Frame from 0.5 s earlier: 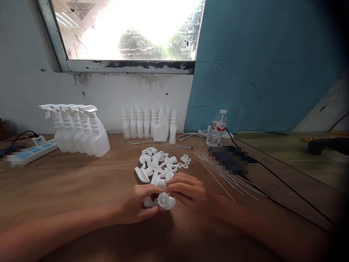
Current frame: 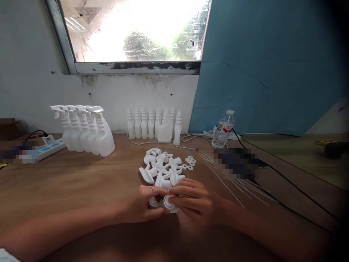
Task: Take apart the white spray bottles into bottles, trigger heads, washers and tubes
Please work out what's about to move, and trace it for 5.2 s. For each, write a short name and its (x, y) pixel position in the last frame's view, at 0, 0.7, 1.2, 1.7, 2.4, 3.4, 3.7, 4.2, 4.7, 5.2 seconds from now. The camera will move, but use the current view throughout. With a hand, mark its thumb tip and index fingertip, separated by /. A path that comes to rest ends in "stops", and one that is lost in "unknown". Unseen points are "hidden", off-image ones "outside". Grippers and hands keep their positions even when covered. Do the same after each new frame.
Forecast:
thin white dip tube: (225, 186) (225, 186) (225, 186) (225, 186) (225, 186) (233, 197) (224, 189) (207, 164) stops
left hand: (166, 213)/(170, 200) (166, 213)/(168, 203) (166, 215)/(170, 206) (168, 214)/(169, 207) (166, 213)/(168, 206) (166, 215)/(167, 203) (167, 216)/(171, 202) (169, 216)/(173, 202) (167, 215)/(171, 198) (167, 216)/(171, 197)
right hand: (179, 204)/(170, 203) (178, 207)/(172, 209) (178, 207)/(171, 207) (179, 204)/(172, 209) (178, 207)/(167, 207) (227, 188)/(234, 192) (217, 183)/(220, 183) (198, 172)/(195, 174) (195, 175)/(192, 177) (192, 180)/(185, 182)

